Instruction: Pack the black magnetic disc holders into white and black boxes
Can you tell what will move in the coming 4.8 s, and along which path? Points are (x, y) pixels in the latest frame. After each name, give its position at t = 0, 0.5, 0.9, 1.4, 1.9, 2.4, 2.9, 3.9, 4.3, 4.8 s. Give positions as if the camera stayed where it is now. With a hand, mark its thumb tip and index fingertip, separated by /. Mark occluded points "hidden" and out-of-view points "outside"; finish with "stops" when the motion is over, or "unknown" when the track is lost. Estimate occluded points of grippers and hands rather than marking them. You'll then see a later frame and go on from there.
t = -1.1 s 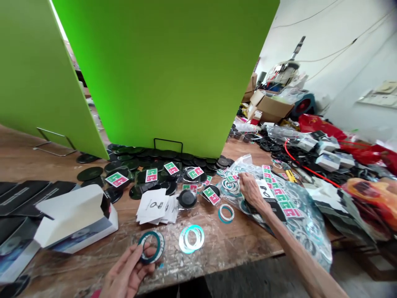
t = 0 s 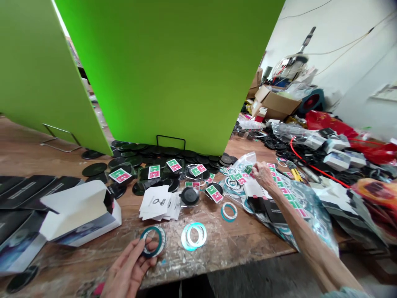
green and pink wipe packet: (249, 171) (190, 198) stops
teal and white ring: (154, 241) (155, 244) (165, 245) (212, 194) stops
teal ring: (152, 241) (154, 243) (162, 245) (166, 242) (178, 231) (188, 201) stops
teal ring: (151, 242) (153, 245) (160, 246) (159, 245) (169, 236) (157, 233) (196, 172) stops
teal and white ring: (192, 238) (192, 238) (192, 238) (192, 238) (192, 238) (192, 238) (192, 238) (173, 223) (175, 166) (171, 165)
teal ring: (197, 235) (197, 235) (197, 235) (197, 235) (197, 235) (197, 235) (197, 235) (169, 249) (159, 242) (156, 240)
left hand: (146, 245)/(143, 239) (150, 242)/(152, 243) (156, 244)/(160, 246) (157, 242)/(158, 246) (164, 231)/(167, 233) (154, 229)/(156, 231) (177, 242)/(173, 234) (164, 235)/(169, 240) (152, 231)/(157, 238) (148, 232)/(153, 240)
right hand: (253, 168)/(253, 172) (195, 189)/(196, 192) (171, 240)/(171, 245) (215, 193)/(216, 198) (183, 226)/(182, 234) (187, 202)/(184, 201) (200, 165)/(200, 169) (177, 210)/(178, 218) (180, 160)/(178, 163) (174, 159)/(173, 163)

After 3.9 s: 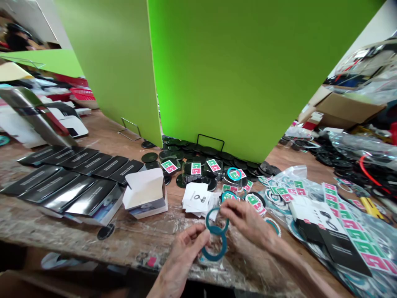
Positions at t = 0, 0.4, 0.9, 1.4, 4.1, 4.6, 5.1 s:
white and black box: (146, 194) (146, 194) (146, 194) (146, 194) (150, 218) (167, 251) outside
bagged black disc holder with green-pink packet: (256, 204) (256, 204) (256, 204) (256, 204) (256, 204) (258, 202) (228, 266)
teal and white ring: (254, 203) (254, 203) (254, 203) (254, 203) (254, 203) (256, 202) (228, 266)
teal and white ring: (217, 220) (215, 163) (212, 162) (215, 164) stops
teal ring: (214, 244) (204, 234) (201, 231) (188, 214) (170, 166) stops
left hand: (211, 229)/(213, 235) (199, 221)/(201, 229) (195, 221)/(197, 230) (182, 211)/(184, 215) (154, 217)/(146, 208) (170, 234)/(166, 243) (199, 267)/(199, 263)
right hand: (223, 208)/(223, 217) (221, 158)/(219, 161) (216, 157)/(214, 161) (192, 202)/(194, 204) (266, 200)/(260, 189) (260, 211)/(254, 193) (240, 284)/(220, 249)

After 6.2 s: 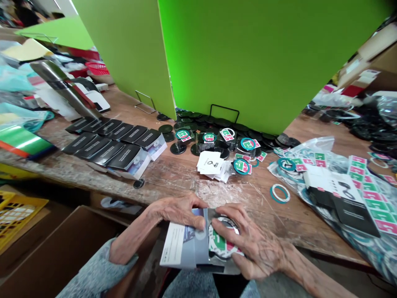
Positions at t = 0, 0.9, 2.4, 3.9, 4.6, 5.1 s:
white and black box: hidden (191, 218) (237, 198) (246, 193) stops
bagged black disc holder with green-pink packet: (222, 238) (210, 212) hidden hidden hidden hidden
teal and white ring: (223, 238) (210, 211) hidden hidden hidden hidden
black round disc: (179, 148) (179, 148) (179, 148) (184, 156) (204, 140) (233, 190)
white instruction leaflet: (211, 163) (211, 163) (211, 163) (208, 162) (217, 138) hidden
right hand: (236, 252)/(214, 225) (213, 229)/(207, 202) (245, 193)/(235, 189) (213, 166)/(212, 157) (216, 138)/(215, 141) (279, 198)/(264, 190)

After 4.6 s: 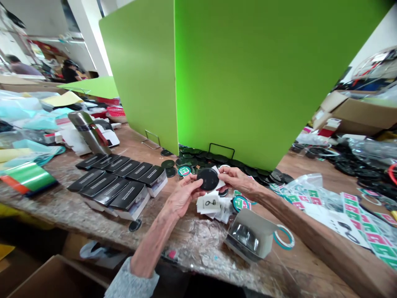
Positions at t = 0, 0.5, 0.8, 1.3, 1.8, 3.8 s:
white and black box: (350, 236) (350, 236) (350, 236) (350, 236) (350, 236) (366, 248)
black round disc: (207, 179) (237, 232) hidden hidden hidden hidden
left hand: (204, 181)/(199, 180) (243, 237)/(239, 219) unknown
right hand: (218, 178)/(217, 180) (282, 242)/(266, 233) (265, 241)/(251, 223) (268, 244)/(267, 223) (261, 261)/(257, 236) (359, 230)/(371, 234)

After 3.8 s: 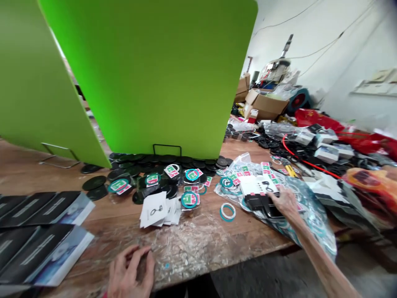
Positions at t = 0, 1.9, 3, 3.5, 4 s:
white and black box: (272, 201) (164, 259) (173, 266) (169, 264) (173, 273)
left hand: (147, 258)/(145, 250) (167, 256)/(169, 241) (177, 281)/(172, 247) (167, 267)/(162, 241) outside/(145, 245)
right hand: (269, 190)/(275, 189) (206, 252)/(182, 264) (190, 257)/(183, 252) (194, 264)/(187, 233) (195, 252)/(185, 256)

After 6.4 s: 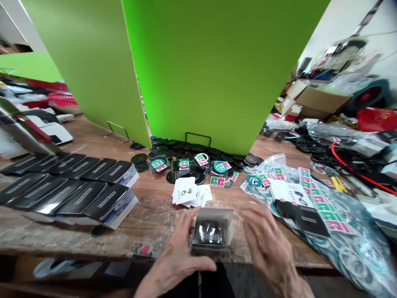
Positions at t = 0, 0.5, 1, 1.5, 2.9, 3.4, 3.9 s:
white instruction leaflet: (185, 190) (185, 190) (185, 186) (199, 171) hidden hidden hidden
black round disc: (238, 165) (238, 165) (239, 164) (242, 163) (183, 250) (189, 239) hidden
right hand: (244, 224)/(236, 213) (239, 166)/(236, 164) (240, 164)/(236, 163) (247, 162)/(244, 165) (219, 237)/(199, 226) (220, 235)/(201, 222) (230, 230)/(227, 212)

